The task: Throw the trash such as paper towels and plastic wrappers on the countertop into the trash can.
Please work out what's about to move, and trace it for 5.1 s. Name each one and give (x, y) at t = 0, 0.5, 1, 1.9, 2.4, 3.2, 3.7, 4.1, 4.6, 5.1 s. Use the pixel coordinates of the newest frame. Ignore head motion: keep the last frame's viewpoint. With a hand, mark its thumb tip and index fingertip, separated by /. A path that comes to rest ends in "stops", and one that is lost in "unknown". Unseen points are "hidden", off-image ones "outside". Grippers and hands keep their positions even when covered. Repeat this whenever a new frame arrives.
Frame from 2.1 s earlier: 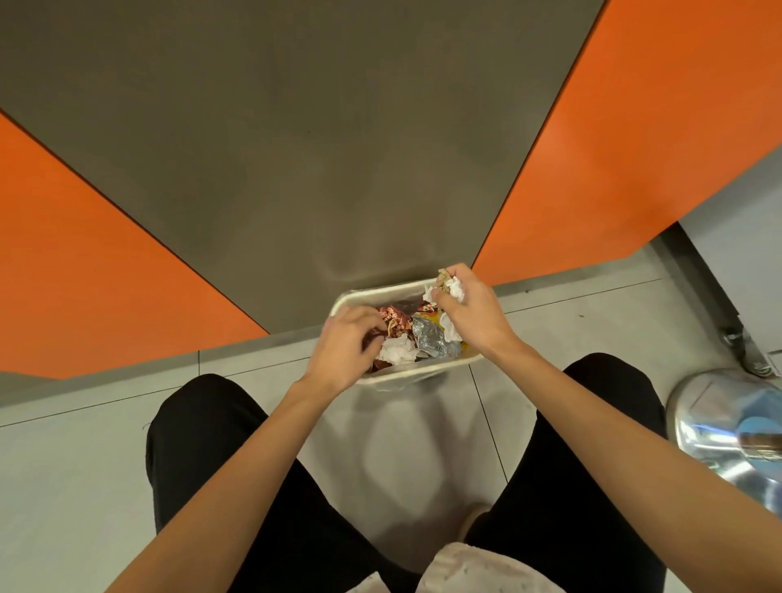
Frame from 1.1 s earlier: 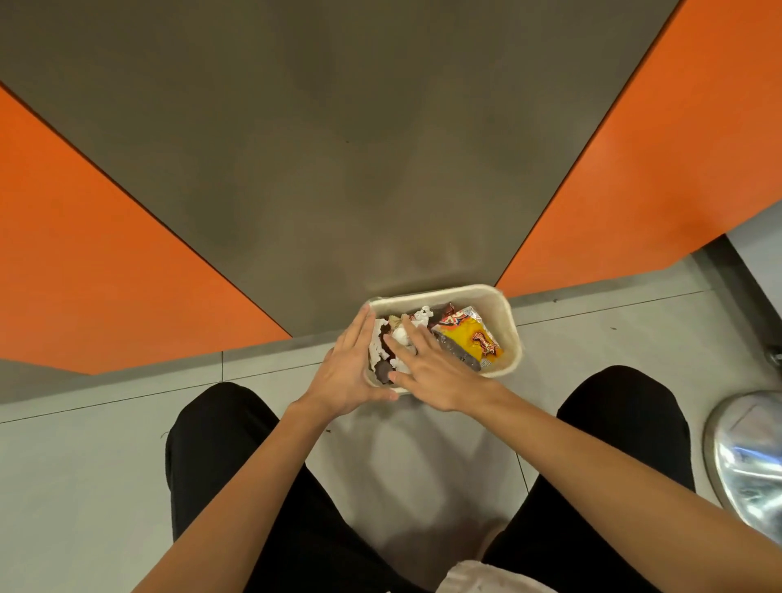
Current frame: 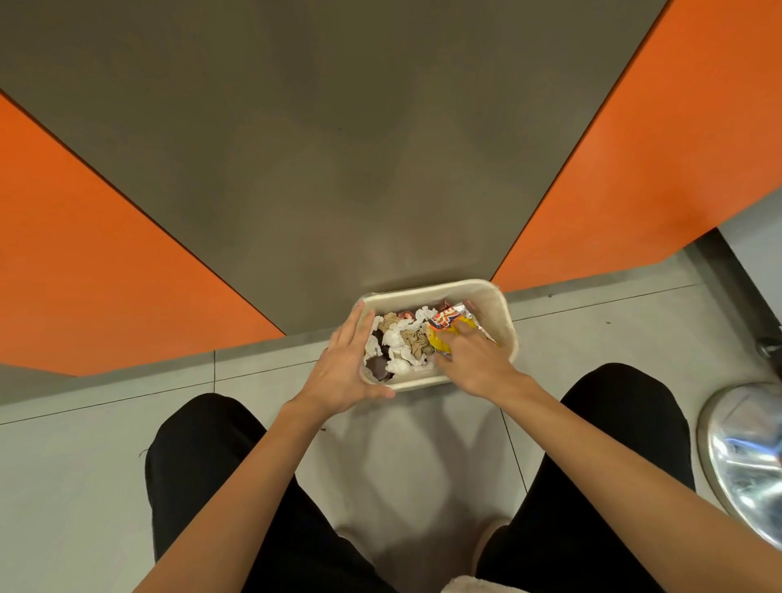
left hand: (395, 394)/(372, 304) (397, 360)/(379, 304) (407, 329)/(401, 284) unknown
right hand: (436, 355)/(436, 333) (451, 333)/(446, 320) (457, 329)/(444, 287) unknown

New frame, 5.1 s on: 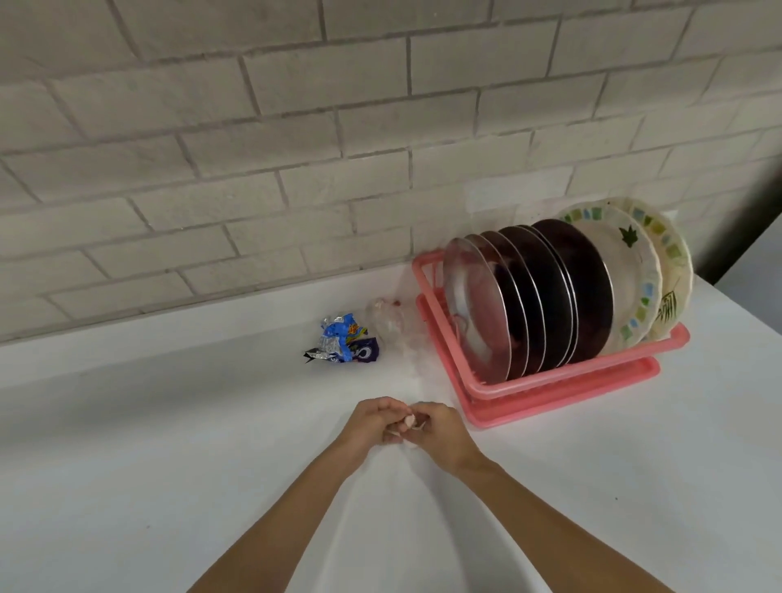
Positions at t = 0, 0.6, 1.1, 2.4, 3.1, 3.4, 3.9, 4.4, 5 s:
small crumpled white tissue: (409, 421) (412, 421) (406, 419) outside outside outside outside outside outside
blue snack wrapper: (340, 333) (351, 351) (322, 354) outside outside outside outside outside outside
left hand: (404, 417)/(412, 416) (354, 374)/(354, 342) (324, 370)/(331, 345) outside outside outside outside outside outside
right hand: (405, 433)/(406, 432) (418, 428)/(411, 426) (420, 431)/(408, 429) outside outside outside outside outside outside

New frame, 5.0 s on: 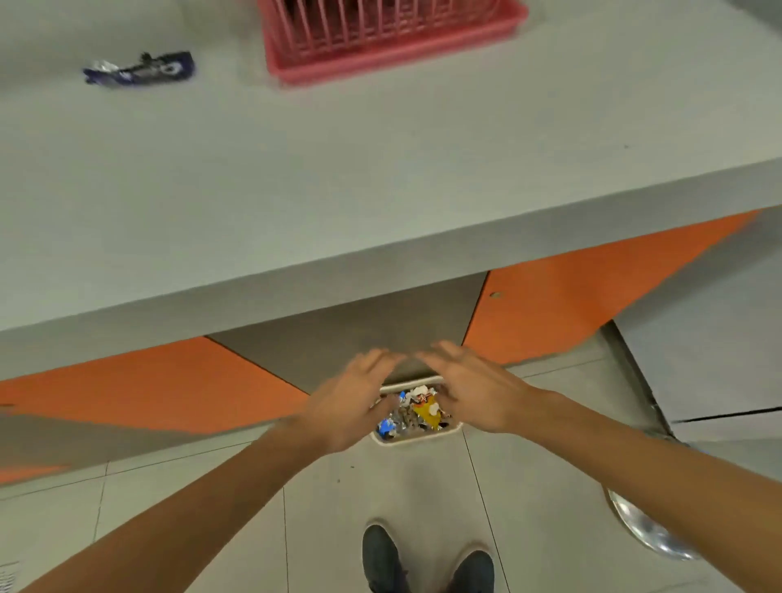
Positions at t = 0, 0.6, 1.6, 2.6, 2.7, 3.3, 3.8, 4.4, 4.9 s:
purple cookie wrapper: (143, 70) (143, 70) (143, 70) (143, 70) (143, 70) (153, 66) (179, 144) (138, 79) (245, 119)
left hand: (399, 390)/(407, 350) (278, 115)/(299, 26) unknown
right hand: (434, 391)/(411, 345) (416, 158)/(361, 51) unknown

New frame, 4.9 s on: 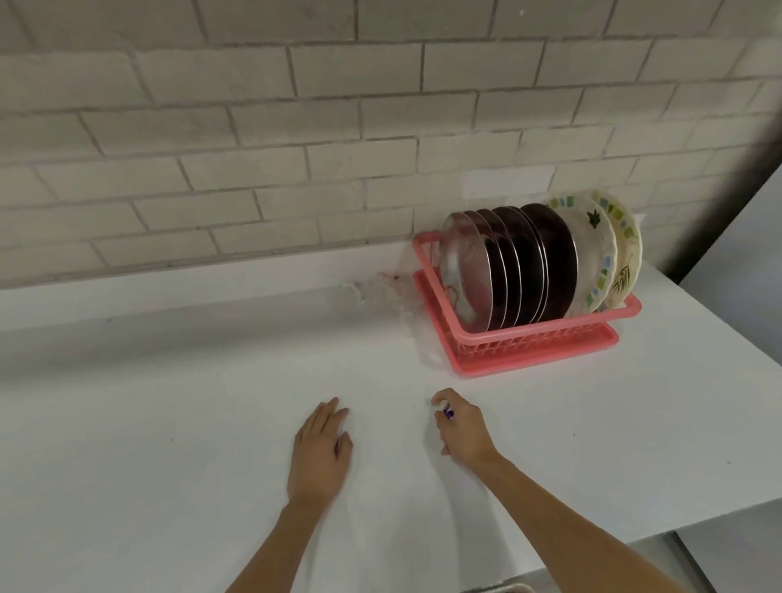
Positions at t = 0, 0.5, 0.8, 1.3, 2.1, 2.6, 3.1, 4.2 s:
purple cookie wrapper: (447, 412) (446, 399) (446, 391) (443, 394) (436, 414) (433, 434) (430, 432) (426, 395)
clear plastic wrapper with red print: (391, 289) (391, 289) (391, 289) (402, 309) (384, 429) (373, 445) hidden hidden
left hand: (342, 434)/(345, 413) (347, 433)/(354, 404) (383, 365)/(379, 336) (404, 337)/(403, 326) (385, 449)/(381, 438) (369, 454)/(381, 451) (366, 417)/(363, 456) (362, 296)/(361, 278)
right hand: (445, 415)/(433, 411) (423, 389)/(450, 413) (425, 384)/(449, 409) (428, 389)/(449, 408) (420, 408)/(439, 427) (418, 431)/(431, 447) (417, 425)/(430, 446) (419, 397)/(425, 403)

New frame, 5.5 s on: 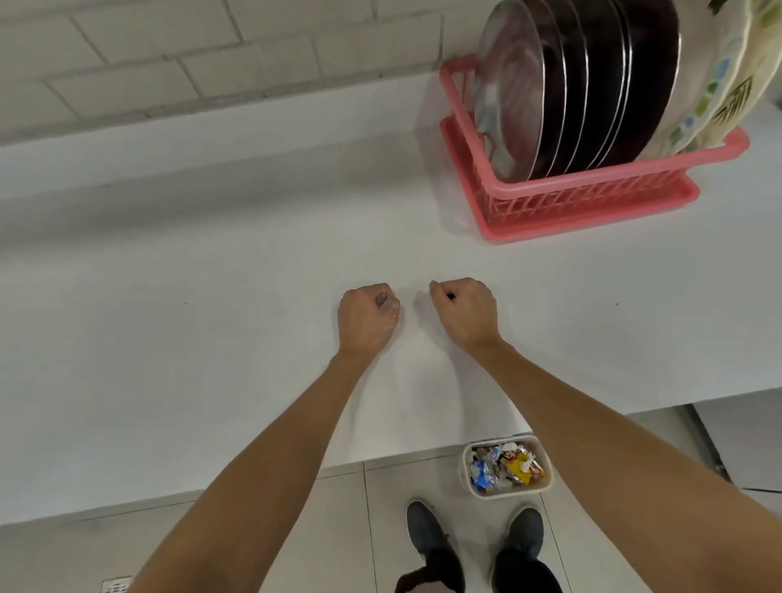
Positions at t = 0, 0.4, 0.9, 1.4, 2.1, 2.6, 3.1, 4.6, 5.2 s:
purple cookie wrapper: (451, 296) (470, 352) hidden hidden (660, 563) (626, 508) (551, 467) (510, 470) (514, 481)
clear plastic wrapper with red print: (382, 300) (390, 365) (571, 586) outside (586, 581) (570, 524) (527, 483) (508, 479) (508, 478)
thin white paper scrap: hidden hidden (592, 585) outside outside (567, 548) hidden hidden hidden
left hand: (384, 305)/(378, 317) (391, 358)/(399, 370) (527, 519)/(555, 542) (599, 555)/(633, 580) (577, 553)/(558, 554) (550, 532)/(541, 507) (529, 482)/(519, 472) (493, 480)/(495, 468) (494, 478)/(507, 477)
right hand: (437, 286)/(459, 309) (451, 337)/(479, 371) (630, 465)/(668, 510) (675, 538)/outside (653, 541)/(654, 558) (629, 519)/(611, 497) (543, 478)/(545, 467) (507, 477)/(505, 466) (515, 477)/(509, 469)

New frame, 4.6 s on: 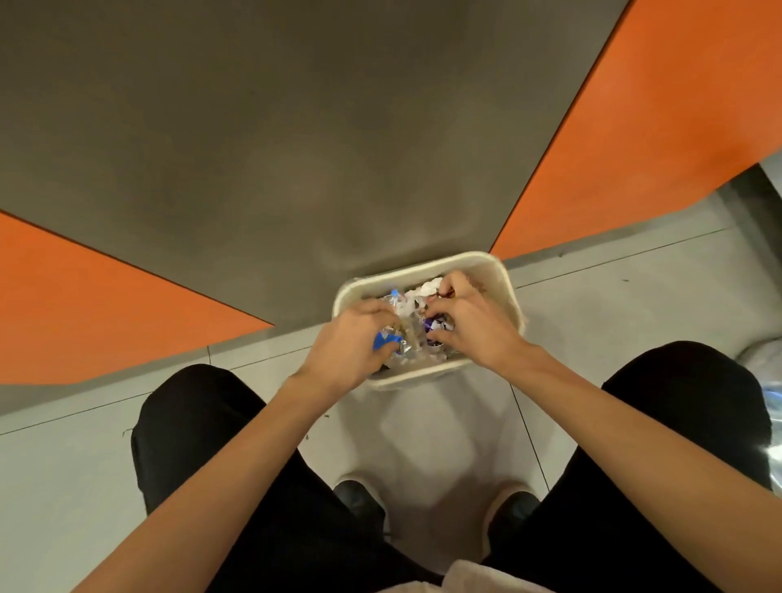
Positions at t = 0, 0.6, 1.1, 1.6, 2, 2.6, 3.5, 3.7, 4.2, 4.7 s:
blue snack wrapper: (387, 337) (407, 350) (394, 345) stops
purple cookie wrapper: (436, 325) (446, 345) (449, 333) (457, 361) (448, 351) (452, 345) stops
clear plastic wrapper with red print: (409, 325) (425, 334) (419, 327) (432, 318) (433, 322) (434, 327) (436, 317) stops
left hand: (394, 343)/(401, 321) (409, 348)/(435, 342) (401, 342)/(423, 321) (409, 336)/(414, 326) (450, 355)/(446, 352) (419, 343)/(421, 349) (418, 294)/(423, 302) (429, 266)/(438, 278) unknown
right hand: (428, 338)/(427, 320) (446, 336)/(435, 324) (434, 350)/(430, 319) (455, 346)/(445, 326) (449, 337)/(452, 336) (452, 330)/(443, 341) (445, 279)/(455, 294) (465, 274)/(475, 293) unknown

